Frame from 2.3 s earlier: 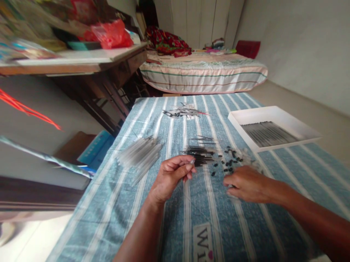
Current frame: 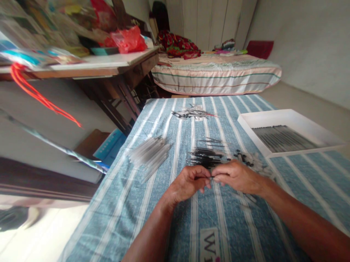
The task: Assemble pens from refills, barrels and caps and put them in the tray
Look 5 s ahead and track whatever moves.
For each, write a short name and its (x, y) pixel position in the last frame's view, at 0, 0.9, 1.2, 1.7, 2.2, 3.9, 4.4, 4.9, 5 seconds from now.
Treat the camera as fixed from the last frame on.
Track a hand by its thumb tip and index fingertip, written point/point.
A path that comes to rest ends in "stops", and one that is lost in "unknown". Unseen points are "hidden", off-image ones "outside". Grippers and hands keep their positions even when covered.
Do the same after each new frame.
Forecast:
clear pen barrel: (207, 179) (205, 176) (205, 176) (205, 177) (207, 177) (202, 163) (199, 162) (198, 167) (198, 169)
left hand: (211, 184)/(212, 181) (208, 181)/(209, 180) (208, 181)/(210, 181) (208, 182)/(210, 181) (209, 182)/(209, 181) (205, 169)/(200, 173) (203, 167)/(199, 169) (201, 164)/(196, 168) (201, 163)/(196, 167)

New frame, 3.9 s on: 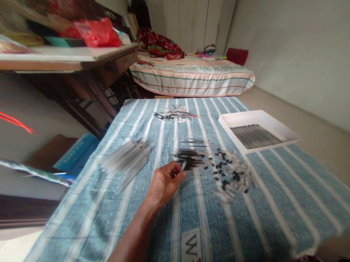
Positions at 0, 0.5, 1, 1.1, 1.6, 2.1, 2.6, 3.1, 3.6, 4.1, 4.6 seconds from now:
clear pen barrel: (183, 167) (180, 166) (179, 172) (178, 173) (180, 175) (182, 179) (182, 175) (182, 174) (184, 176) (180, 171) (246, 125)
translucent pen cap: hidden hidden hidden (220, 198) (214, 194) (205, 197) (200, 189) (197, 190) (199, 192) (191, 181) hidden
left hand: (186, 173)/(181, 178) (184, 171)/(180, 174) (182, 168)/(177, 173) (182, 167)/(176, 172) (183, 168)/(181, 168) (179, 166)/(178, 171) (179, 164)/(179, 170) (181, 165)/(180, 170) (184, 166)/(181, 170) (182, 163)/(182, 169) (147, 155)/(142, 157)

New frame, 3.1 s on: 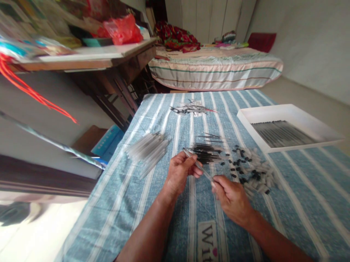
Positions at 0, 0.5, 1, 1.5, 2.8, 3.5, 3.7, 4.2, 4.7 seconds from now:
clear pen barrel: (199, 165) (201, 167) (197, 162) (271, 119) hidden hidden hidden hidden hidden
translucent pen cap: (214, 182) (215, 184) (207, 173) hidden hidden hidden hidden hidden hidden
clear pen barrel: hidden hidden hidden hidden hidden (165, 149) (171, 151) (184, 152) (186, 164)
black pen refill: hidden hidden hidden hidden hidden hidden (200, 162) (206, 157) (216, 146)
left hand: (198, 156)/(197, 161) (202, 158)/(198, 162) (200, 155)/(199, 161) (165, 145)/(161, 146) (158, 151)/(156, 152) (172, 147)/(167, 145) (179, 151)/(174, 139) (188, 159)/(185, 156) (191, 161)/(191, 154)
right hand: (215, 184)/(212, 186) (216, 185)/(212, 187) (209, 175)/(208, 180) (281, 130)/(278, 133) (298, 130)/(299, 135) (215, 163)/(216, 168) (215, 165)/(214, 170) (220, 154)/(219, 159) (228, 147)/(225, 149)

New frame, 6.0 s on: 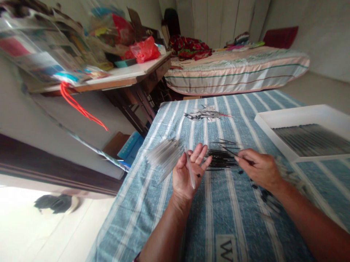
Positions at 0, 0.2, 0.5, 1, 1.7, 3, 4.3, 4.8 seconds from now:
clear pen barrel: (191, 171) (189, 172) (193, 172) (200, 173) (207, 168) (214, 171) (215, 167) (208, 177)
black pen refill: (232, 154) (228, 155) (224, 153) (219, 146) (232, 156) (234, 159) (232, 168) (228, 167)
small black pen plug: (199, 175) (199, 176) (204, 177) (209, 177) hidden hidden hidden hidden
left hand: (186, 153)/(191, 155) (186, 153)/(192, 156) (190, 154)/(195, 156) (199, 153)/(204, 156) (210, 161)/(213, 161) (218, 174)/(219, 183) (219, 170)/(222, 171) (213, 162)/(218, 166)
right hand: (237, 159)/(238, 161) (232, 165)/(234, 167) (227, 165)/(229, 168) (224, 162)/(226, 166) (244, 155)/(241, 155) (249, 154)/(244, 156) (245, 171)/(244, 175) (236, 170)/(236, 170)

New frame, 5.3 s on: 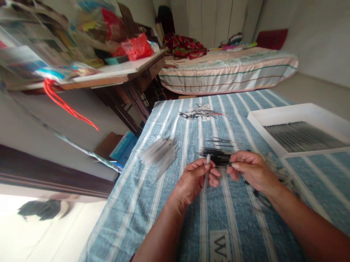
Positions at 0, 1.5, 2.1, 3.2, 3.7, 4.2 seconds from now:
clear pen barrel: (207, 173) (216, 176) (217, 175) stops
left hand: (211, 166)/(215, 167) (222, 178)/(226, 185) (223, 179)/(220, 189) (221, 180)/(219, 192) stops
right hand: (232, 166)/(232, 163) (225, 169)/(223, 168) (223, 173)/(221, 171) (221, 171)/(227, 179) stops

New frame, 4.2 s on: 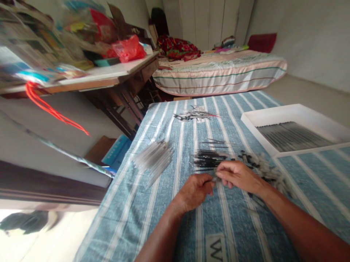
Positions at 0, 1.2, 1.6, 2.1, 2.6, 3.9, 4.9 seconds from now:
clear pen barrel: (214, 178) (210, 170) (200, 159) (195, 157) (199, 165) (205, 172) (207, 171)
small black pen plug: hidden hidden (207, 142) (192, 139) (189, 147) (184, 160) (192, 158)
translucent pen cap: hidden hidden hidden (254, 194) (249, 195) (225, 184) (223, 182)
left hand: (215, 184)/(213, 196) (207, 178)/(207, 183) (200, 167)/(198, 167) (202, 167)/(196, 166) (208, 172)/(204, 173) (214, 175)/(210, 172) (221, 175)/(218, 181)
right hand: (215, 174)/(221, 181) (222, 159)/(230, 169) (252, 188)/(253, 189) (264, 209)/(264, 211) (256, 201)/(258, 208) (225, 189)/(227, 187) (220, 182)/(218, 191)

